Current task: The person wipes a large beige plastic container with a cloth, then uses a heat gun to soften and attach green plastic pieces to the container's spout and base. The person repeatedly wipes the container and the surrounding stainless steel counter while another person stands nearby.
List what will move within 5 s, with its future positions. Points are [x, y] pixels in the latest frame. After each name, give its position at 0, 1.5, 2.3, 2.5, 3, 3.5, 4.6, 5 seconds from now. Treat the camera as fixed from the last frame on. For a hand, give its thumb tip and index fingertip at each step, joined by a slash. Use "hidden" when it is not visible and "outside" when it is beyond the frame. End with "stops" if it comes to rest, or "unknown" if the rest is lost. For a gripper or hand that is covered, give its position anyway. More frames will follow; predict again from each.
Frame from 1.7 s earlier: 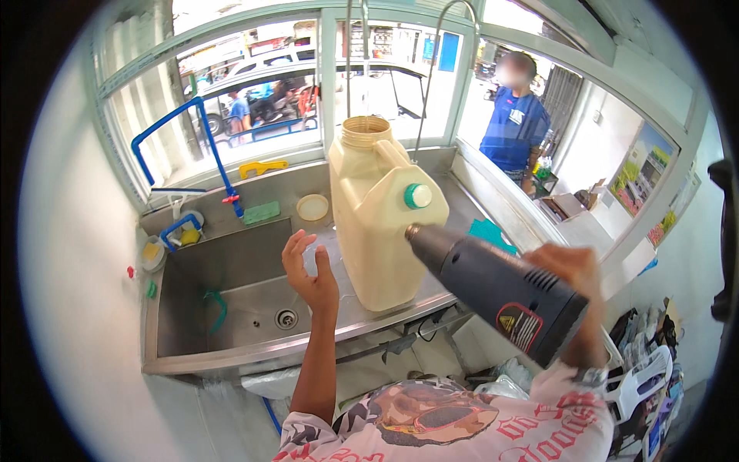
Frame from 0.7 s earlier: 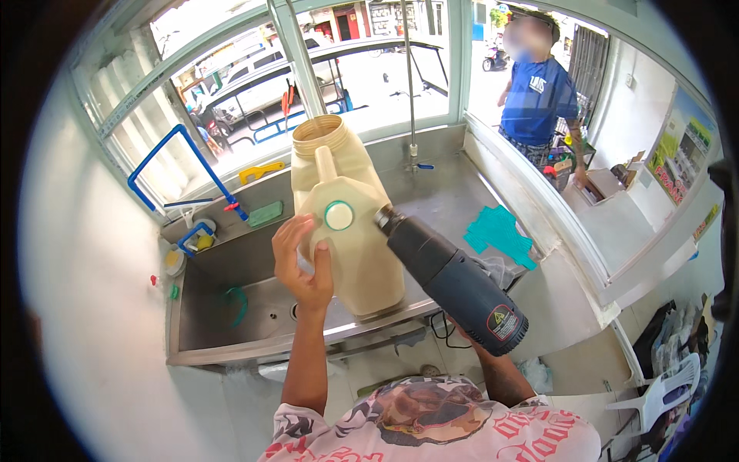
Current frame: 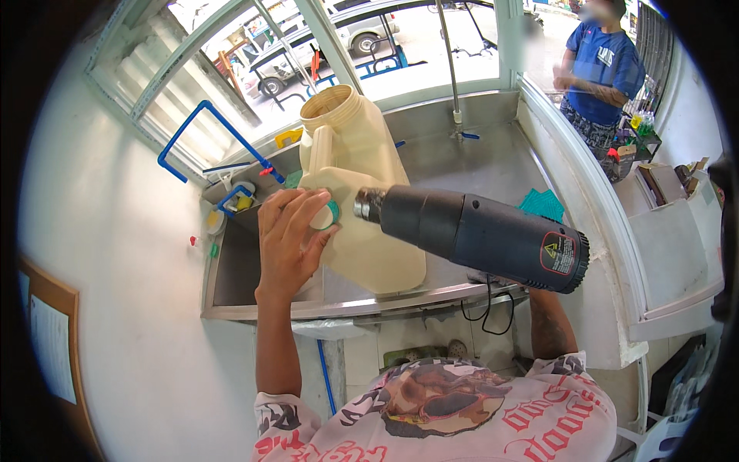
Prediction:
black heat gun: [479, 234] [502, 266] [466, 95] [556, 232] [571, 239] [542, 205] [543, 212] [543, 212]
grey wiping cloth: [485, 277] [485, 277] [485, 277] [485, 277] [519, 265] [510, 301] [443, 339] [360, 214]
left hand: [333, 228]/[326, 196] [298, 281]/[292, 270] [302, 258]/[300, 250] [323, 273]/[323, 266] [508, 274]/[509, 258] [396, 308]/[395, 304] [406, 318]/[409, 295] [260, 219]/[263, 204]
right hand: [494, 257]/[505, 223] [484, 310]/[513, 269] [505, 170]/[517, 145] [555, 267]/[557, 257] [562, 245]/[553, 258] [543, 202]/[534, 219] [463, 291]/[452, 293] [375, 289]/[348, 240]

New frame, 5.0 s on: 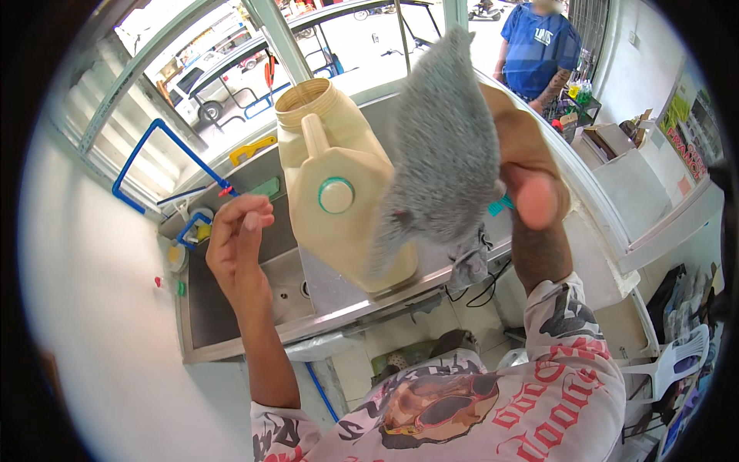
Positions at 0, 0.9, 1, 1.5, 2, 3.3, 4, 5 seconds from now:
large beige plastic container: [341, 191] [333, 191] [336, 189] [339, 184] [326, 199] [380, 162] [358, 146] [363, 132]
grey wiping cloth: [441, 156] [356, 158] [331, 152] [325, 131] [371, 152] [471, 202] [386, 162] [349, 142]
left hand: [259, 217]/[258, 201] [319, 197]/[262, 196] [315, 201]/[257, 203] [313, 207]/[256, 205] [222, 226]/[244, 200] [293, 176]/[309, 163] [287, 139]/[311, 129] [287, 142]/[309, 130]
right hand: [488, 220]/[428, 187] [341, 154]/[332, 143] [320, 143]/[312, 119] [306, 129]/[303, 105] [341, 144]/[344, 120] [448, 167]/[460, 143] [371, 137]/[381, 122] [320, 152]/[331, 123]

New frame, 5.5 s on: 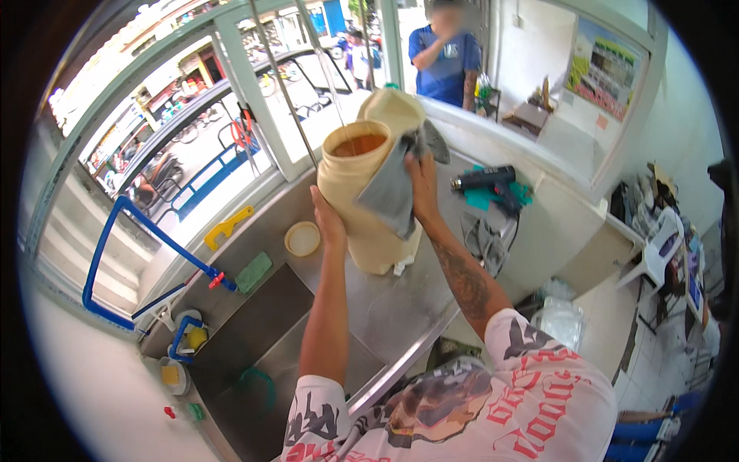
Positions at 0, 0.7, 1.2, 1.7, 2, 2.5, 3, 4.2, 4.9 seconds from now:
large beige plastic container: [372, 179] [347, 186] [346, 193] [364, 174] [378, 170] [383, 182] [387, 180] [382, 186] [389, 185]
grey wiping cloth: [400, 179] [388, 158] [412, 169] [390, 215] [376, 216] [338, 193] [320, 194] [338, 218] [352, 203]
left hand: [310, 189]/[330, 180] [294, 197]/[298, 189] [286, 208]/[292, 194] [303, 198]/[315, 195] [326, 256]/[328, 244] [373, 206]/[350, 191] [343, 207]/[331, 187] [347, 214]/[331, 203] [346, 219]/[341, 210]
right hand: [387, 174]/[395, 150] [396, 159]/[402, 140] [404, 169]/[402, 155] [373, 241]/[366, 226] [372, 240]/[360, 233] [376, 78]/[370, 83] [370, 94]/[373, 106] stops

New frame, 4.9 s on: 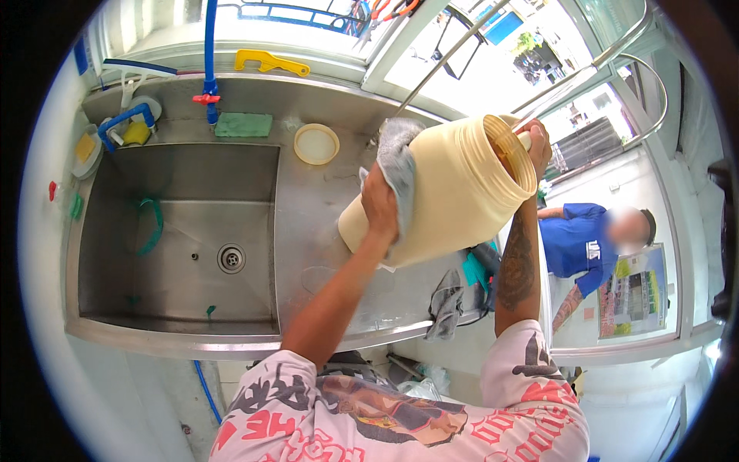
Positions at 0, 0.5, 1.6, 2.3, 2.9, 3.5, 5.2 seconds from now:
large beige plastic container: [445, 194] [441, 179] [433, 183] stops
black heat gun: [487, 259] [487, 259] [487, 259] [493, 260] [537, 302] [524, 312] [507, 333]
grey wiping cloth: [396, 167] [374, 155] [438, 299] stops
green plastic seal sleeve: hidden hidden hidden [441, 275] [343, 273] [355, 278] [348, 291]
left hand: [386, 179]/[388, 165] [402, 185]/[390, 166] [482, 280]/[482, 276] [443, 272]/[443, 268] [343, 276]/[337, 269] [350, 276]/[358, 262] [344, 282]/[355, 258]
right hand: [536, 131]/[520, 137] [527, 131]/[527, 121] [459, 308]/[465, 299] [484, 290]/[505, 279] [514, 318]/[517, 307] [500, 338]/[503, 323] [484, 357]/[486, 341]

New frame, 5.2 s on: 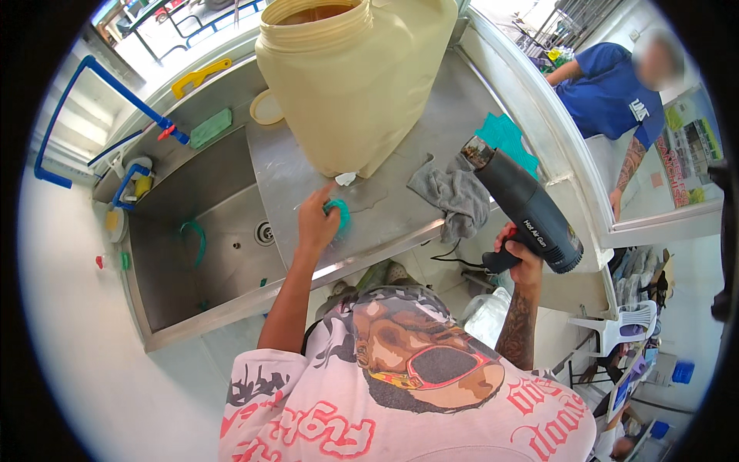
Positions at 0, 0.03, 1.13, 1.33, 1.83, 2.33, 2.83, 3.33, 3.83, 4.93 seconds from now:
black heat gun: [525, 208] [524, 207] [523, 191] [520, 190] [526, 192] [526, 194] [536, 207] [545, 219] [535, 222] [528, 219]
green plastic seal sleeve: [337, 214] [337, 213] [311, 195] [317, 189] [341, 178] [341, 177] [337, 177] [332, 179] [334, 177] [343, 171]
left hand: [330, 206]/[331, 180] [329, 206]/[330, 179] [305, 197]/[296, 195] [311, 188]/[304, 185] [335, 192]/[331, 189] [337, 185]/[330, 175] [335, 188]/[326, 171] [328, 186]/[318, 164] [334, 185]/[322, 167] [333, 175]/[323, 169]
right hand: [509, 246]/[508, 224] [508, 247]/[507, 225] [506, 226]/[505, 208] [504, 227]/[502, 207] [508, 227]/[507, 210] [510, 229]/[508, 212] [518, 239]/[517, 222] [530, 249]/[524, 231] [522, 254]/[517, 235] [516, 248]/[512, 234]

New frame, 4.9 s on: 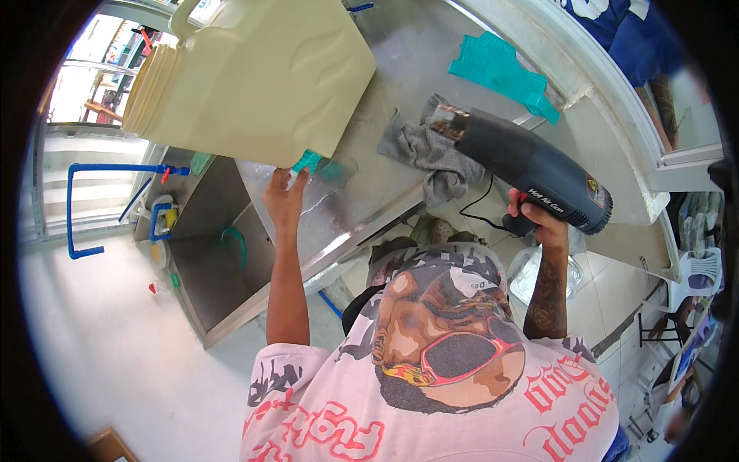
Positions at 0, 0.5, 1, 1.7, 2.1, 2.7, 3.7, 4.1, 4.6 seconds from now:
black heat gun: [529, 169] [420, 196] [403, 194] [389, 191] [389, 196] [377, 181] [397, 188] [390, 221] [359, 209]
left hand: [304, 168]/[295, 164] [309, 166]/[302, 160] [303, 159]/[299, 152] [304, 158]/[302, 152] [298, 160]/[303, 165] [287, 167]/[295, 165] [304, 176]/[302, 171] [269, 224]/[268, 220] [263, 230]/[262, 226]
right hand: [522, 210]/[517, 190] [428, 232]/[435, 197] [417, 222]/[415, 201] [408, 214]/[405, 202] [404, 219]/[402, 205] [380, 218]/[392, 185] [391, 212]/[397, 214] [395, 249]/[396, 221] [373, 239]/[375, 209]

